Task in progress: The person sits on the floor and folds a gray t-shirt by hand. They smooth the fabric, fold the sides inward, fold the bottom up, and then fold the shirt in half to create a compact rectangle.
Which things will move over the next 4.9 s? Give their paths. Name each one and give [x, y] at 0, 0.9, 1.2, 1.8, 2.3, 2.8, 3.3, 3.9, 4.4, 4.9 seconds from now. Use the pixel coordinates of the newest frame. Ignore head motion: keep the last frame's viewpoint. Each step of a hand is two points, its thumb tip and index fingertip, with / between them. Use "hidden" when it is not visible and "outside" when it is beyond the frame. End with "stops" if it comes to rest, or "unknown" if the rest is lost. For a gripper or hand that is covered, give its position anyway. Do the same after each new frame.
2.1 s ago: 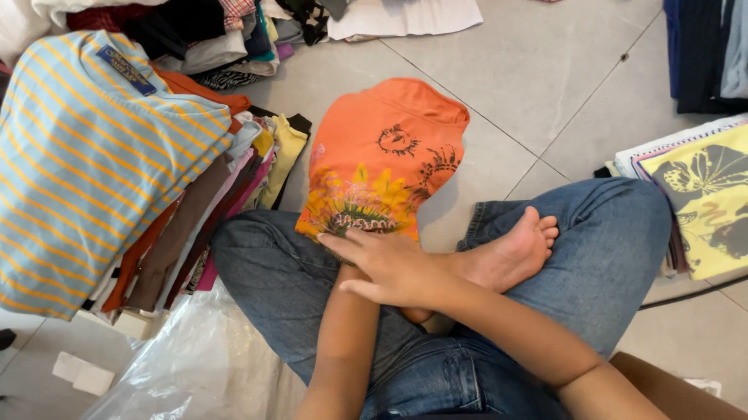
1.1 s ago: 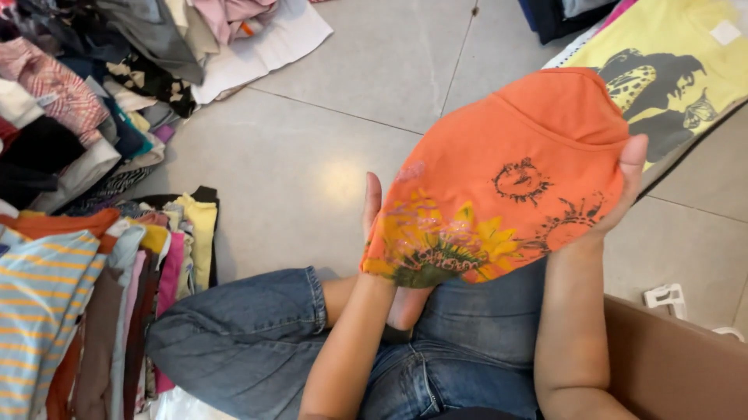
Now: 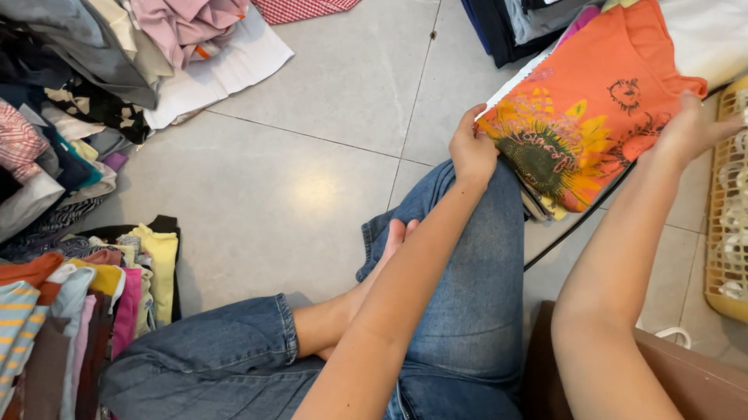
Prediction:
orange sunflower t-shirt: [590, 111] [569, 126] [534, 149] stops
gray t-shirt: [93, 49] [93, 49] [93, 49] [93, 49] [93, 49] [78, 40] [31, 84] [250, 234] [191, 288] [225, 301]
left hand: [477, 135]/[487, 108] [386, 185]/[391, 181] [336, 201]/[336, 196] [202, 110]/[183, 112] [160, 70]/[158, 71] [143, 81]/[158, 78] [190, 149]/[201, 150] [395, 311]/[404, 314] [322, 278]/[317, 263] [293, 265]/[302, 244]
right hand: [689, 92]/outside [488, 108]/[540, 82] [324, 214]/[332, 176] [318, 226]/[318, 185] [316, 221]/[321, 175] [314, 219]/[319, 173] [332, 227]/[330, 181] [353, 181]/[333, 186] [303, 262]/[303, 272] [325, 296]/[318, 305]

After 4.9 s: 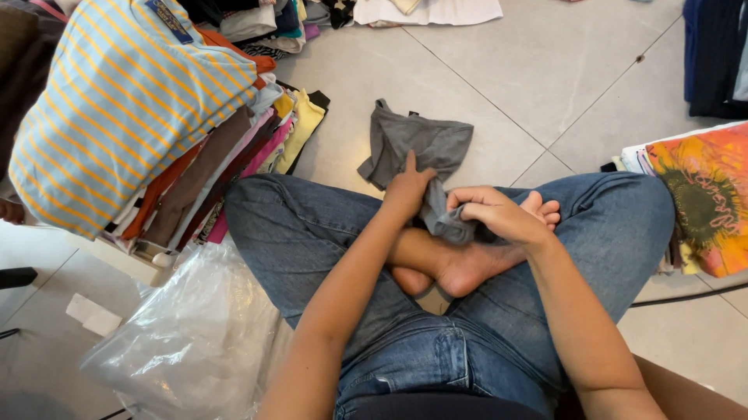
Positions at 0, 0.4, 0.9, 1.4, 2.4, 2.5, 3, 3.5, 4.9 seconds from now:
gray t-shirt: [423, 157] [551, 252] [538, 116] [461, 62] [475, 95] [473, 93] [431, 111] [457, 93] [449, 115]
left hand: [417, 190]/[433, 177] [470, 166]/[470, 174] [390, 3]/[380, 35] [344, 144]/[321, 103] [350, 175]/[349, 171] [353, 170]/[349, 167] [299, 153]/[290, 154] unknown
right hand: [462, 214]/[455, 217] [612, 197]/[586, 193] outside [541, 140]/[527, 133] [576, 151]/[579, 147] [577, 153]/[585, 147] [602, 136]/[600, 128] [601, 50]/[637, 17] [577, 173]/[580, 161]

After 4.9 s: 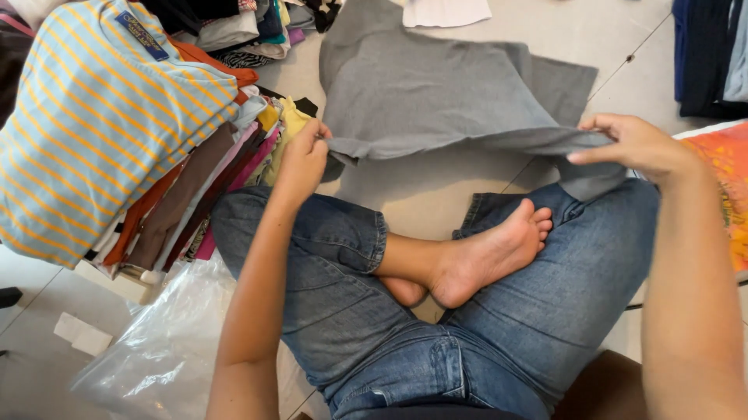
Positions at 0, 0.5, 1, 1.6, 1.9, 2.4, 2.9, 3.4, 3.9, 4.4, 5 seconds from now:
gray t-shirt: [444, 99] [487, 51] [479, 52] [468, 94] [469, 90] [464, 73] [459, 74] [466, 82] [464, 86] [455, 97] [465, 103]
left hand: [326, 149]/[330, 147] [278, 23]/[280, 8] [291, 104]/[300, 84] [338, 160]/[346, 156] [351, 111]/[344, 117] [332, 63]/[328, 63] [312, 35]/[312, 36] [377, 110]/[359, 81] [373, 136]/[359, 99] [356, 183]/[356, 175] [356, 149]/[354, 146]

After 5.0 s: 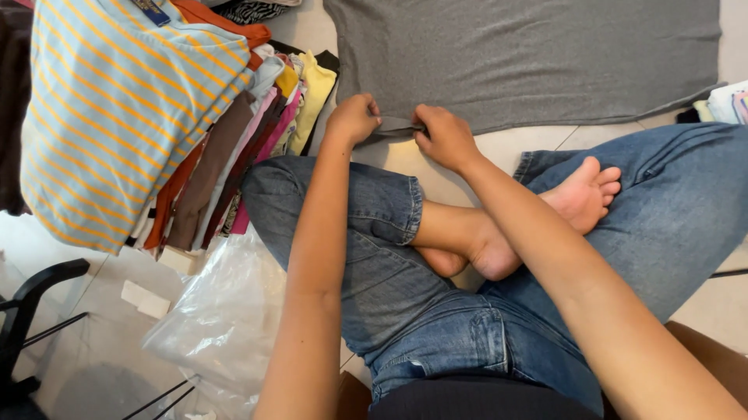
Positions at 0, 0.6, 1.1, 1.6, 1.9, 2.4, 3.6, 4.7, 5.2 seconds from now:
gray t-shirt: [514, 56] [506, 58] [510, 62] [509, 64] [511, 64] [509, 65] [511, 67] stops
left hand: [379, 122]/[376, 118] [368, 121]/[376, 105] [377, 95]/[359, 100] [365, 90]/[348, 95] [374, 86]/[359, 94] [367, 88]/[366, 90] [368, 89]/[371, 89] [364, 82]/[352, 91] [358, 101]/[362, 94]
right hand: [415, 138]/[416, 126] [425, 111]/[420, 110] [410, 116]/[416, 115] [420, 107]/[425, 112] [413, 112]/[416, 109] [413, 113]/[417, 97] [404, 133]/[403, 117] [414, 119]/[435, 133] [421, 112]/[420, 95]

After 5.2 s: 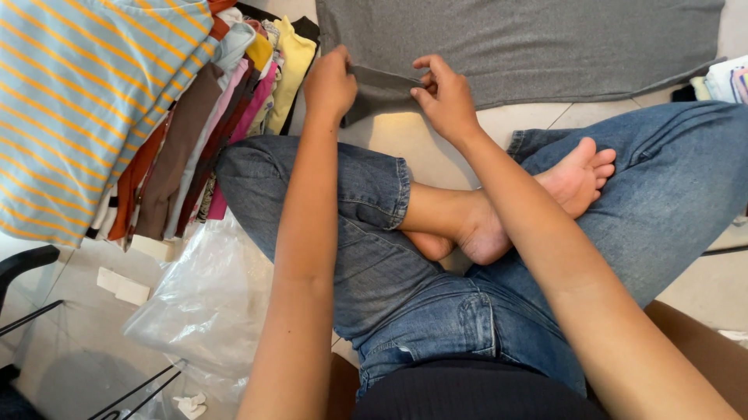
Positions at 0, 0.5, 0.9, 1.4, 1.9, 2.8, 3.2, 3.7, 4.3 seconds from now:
gray t-shirt: [512, 47] [509, 41] [513, 17] outside [507, 10] [515, 27] [515, 17] outside outside
left hand: [347, 76]/[351, 69] [401, 85]/[389, 83] [390, 76]/[372, 73] [377, 81]/[353, 79] [351, 96]/[351, 94] [347, 29]/[339, 8] [331, 45]/[327, 47] [332, 77]/[323, 80] [327, 65]/[317, 69]
right hand: [415, 89]/[414, 71] [404, 97]/[411, 79] [489, 77]/[481, 66] [718, 47]/[702, 32] [728, 37]/[719, 28] [721, 12]/[741, 3] [722, 1]/[743, 16] [704, 4]/[727, 0] [712, 8]/outside

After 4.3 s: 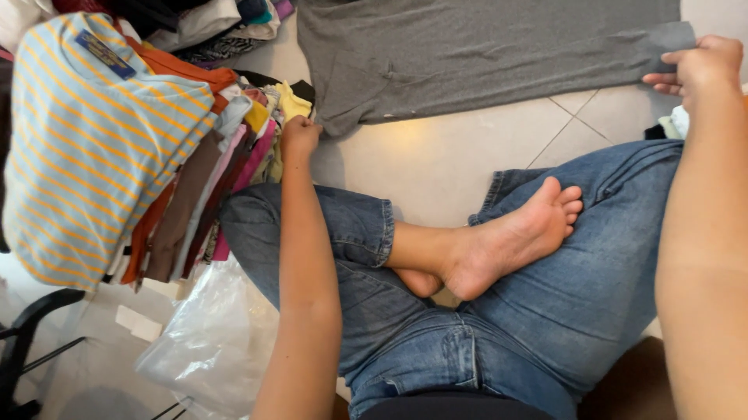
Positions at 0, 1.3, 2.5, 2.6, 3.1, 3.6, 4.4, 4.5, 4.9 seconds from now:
gray t-shirt: [485, 49] [478, 66] [477, 71] [477, 74] [482, 79] [480, 84] [474, 79] stops
left hand: [319, 127]/[310, 132] [318, 144]/[308, 137] [319, 143]/[311, 124] [336, 119]/[333, 109] [393, 105]/[394, 96] [392, 103]/[384, 105] [344, 104]/[335, 106] [346, 106]/[335, 106] [335, 107]/[331, 104]
right hand: [667, 61]/[676, 53] [657, 61]/[682, 54] [695, 44]/[714, 39] [683, 43]/[697, 44] [642, 72]/[670, 64] [646, 75]/[668, 66] [649, 68]/[660, 66] stops

